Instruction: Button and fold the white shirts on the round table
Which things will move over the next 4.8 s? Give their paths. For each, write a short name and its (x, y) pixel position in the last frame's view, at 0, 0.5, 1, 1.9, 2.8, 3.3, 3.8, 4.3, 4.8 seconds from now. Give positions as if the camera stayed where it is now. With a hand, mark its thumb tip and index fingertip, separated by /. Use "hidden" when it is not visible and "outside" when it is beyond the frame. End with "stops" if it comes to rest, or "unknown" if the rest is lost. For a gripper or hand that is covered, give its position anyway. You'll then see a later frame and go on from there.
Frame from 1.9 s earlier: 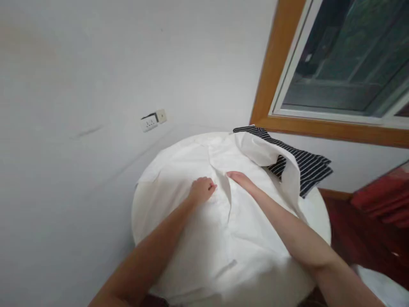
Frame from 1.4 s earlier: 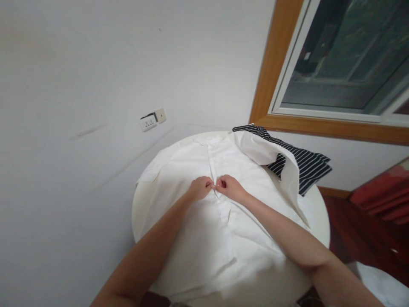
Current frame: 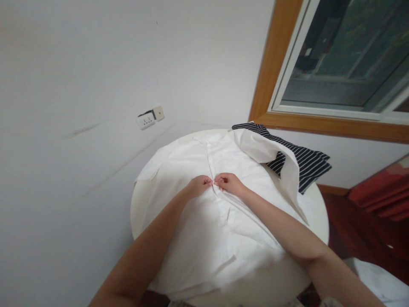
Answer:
white button-up shirt: (219, 200) (219, 199) (219, 199) (219, 197) (219, 198) (217, 188) (216, 175) (218, 178) (219, 178)
left hand: (211, 183)/(211, 187) (211, 178)/(210, 186) (211, 178)/(210, 184) (214, 176)/(212, 180) (210, 183)/(202, 171) (209, 175)/(204, 164) (206, 166)/(206, 161) (219, 187)/(216, 186) (220, 188)/(217, 189)
right hand: (215, 184)/(214, 184) (216, 183)/(215, 184) (216, 182)/(216, 186) (218, 176)/(216, 182) (231, 196)/(228, 185) (231, 187)/(228, 177) (228, 175)/(226, 169) (224, 189)/(230, 190) (229, 189)/(229, 186)

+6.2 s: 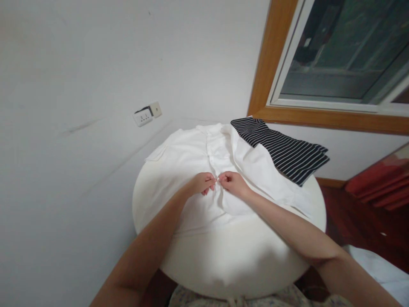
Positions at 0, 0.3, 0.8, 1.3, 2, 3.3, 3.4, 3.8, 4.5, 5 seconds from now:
left hand: (217, 181)/(213, 186) (218, 181)/(213, 186) (217, 181)/(213, 185) (217, 181)/(213, 185) (220, 177)/(213, 186) (217, 179)/(210, 185) (217, 179)/(211, 185) (217, 177)/(211, 184) (210, 175)/(207, 177) (203, 191)/(200, 177)
right hand: (220, 183)/(218, 181) (221, 179)/(220, 179) (218, 181)/(217, 182) (218, 182)/(217, 183) (216, 184)/(216, 184) (215, 183)/(218, 186) (215, 181)/(218, 186) (218, 178)/(218, 184) (221, 172)/(221, 181) (238, 191)/(238, 175)

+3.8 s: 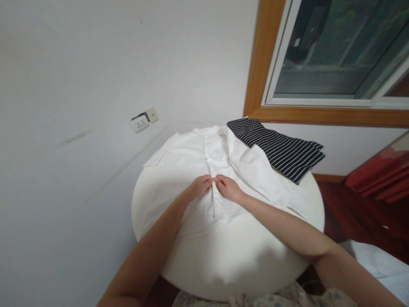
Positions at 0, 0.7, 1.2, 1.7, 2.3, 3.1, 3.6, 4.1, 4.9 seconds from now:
white button-up shirt: (213, 175) (213, 176) (214, 180) (212, 182) (212, 186) (214, 194) (216, 200) (218, 209) (219, 210)
left hand: (215, 179)/(209, 186) (208, 177)/(206, 180) (202, 194)/(199, 181) (208, 238)/(213, 210) (217, 243)/(215, 244) (214, 182)/(217, 184) (203, 177)/(197, 166) (194, 194)/(196, 183) (194, 171)/(191, 163)
right hand: (216, 180)/(217, 187) (219, 174)/(220, 183) (236, 192)/(236, 177) (220, 199)/(215, 183) (219, 201)/(212, 192) unknown

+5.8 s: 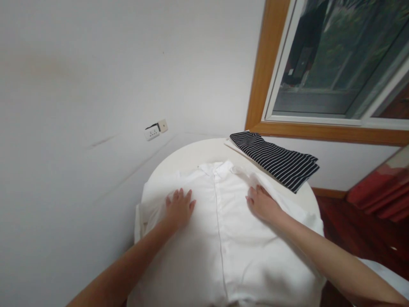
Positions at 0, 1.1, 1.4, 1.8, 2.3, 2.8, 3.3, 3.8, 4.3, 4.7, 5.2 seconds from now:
white button-up shirt: (221, 232) (220, 231) (221, 230) (220, 228) (220, 225) (219, 223) (219, 221) stops
left hand: (193, 200)/(191, 190) (199, 181)/(195, 173) (199, 181)/(194, 173) (202, 174)/(197, 169) (201, 172)/(199, 165) (201, 169)/(197, 163) (215, 168)/(211, 172) (215, 168)/(212, 170) (214, 168)/(211, 170) (211, 169)/(211, 165) (211, 169)/(211, 162)
right hand: (248, 197)/(249, 187) (238, 170)/(240, 168) (232, 169)/(232, 165) (228, 169)/(231, 163) (228, 168)/(233, 162) stops

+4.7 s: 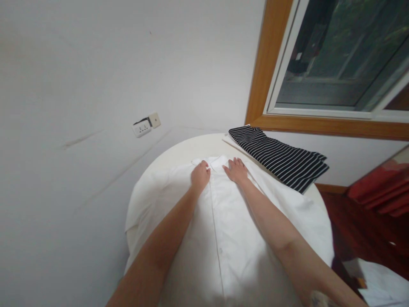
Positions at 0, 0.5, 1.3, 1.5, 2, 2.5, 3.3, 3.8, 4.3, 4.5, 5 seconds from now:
left hand: (208, 169)/(208, 166) (208, 170)/(208, 162) (209, 171)/(205, 162) (209, 171)/(206, 162) (211, 168)/(208, 160) (188, 160)/(188, 152) unknown
right hand: (225, 166)/(231, 160) (217, 171)/(216, 166) (214, 171)/(218, 162) (214, 171)/(218, 163) (216, 168)/(221, 160) (218, 165)/(222, 159) (211, 191)/(209, 180) unknown

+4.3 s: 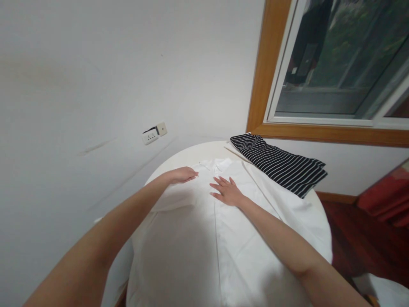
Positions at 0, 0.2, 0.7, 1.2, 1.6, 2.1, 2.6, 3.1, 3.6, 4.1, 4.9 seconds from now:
white button-up shirt: (218, 230) (218, 232) (219, 236) (220, 243) (220, 239) stops
left hand: (198, 172)/(196, 177) (188, 183)/(184, 186) (161, 200)/(151, 203) (233, 184)/(234, 195) (206, 194)/(207, 191) (172, 207)/(181, 199) (155, 201)/(159, 190) (157, 204)/(162, 193) (190, 194)/(193, 186) (182, 191)/(182, 181) (218, 212)/(219, 194)
right hand: (212, 194)/(211, 184) (214, 192)/(212, 184) (214, 191)/(213, 184) (231, 168)/(227, 167) (249, 190)/(249, 193) (257, 213)/(266, 216) (274, 197)/(271, 200) (275, 224)/(269, 215) (255, 229)/(245, 216) (252, 250)/(242, 227) (240, 234)/(232, 217)

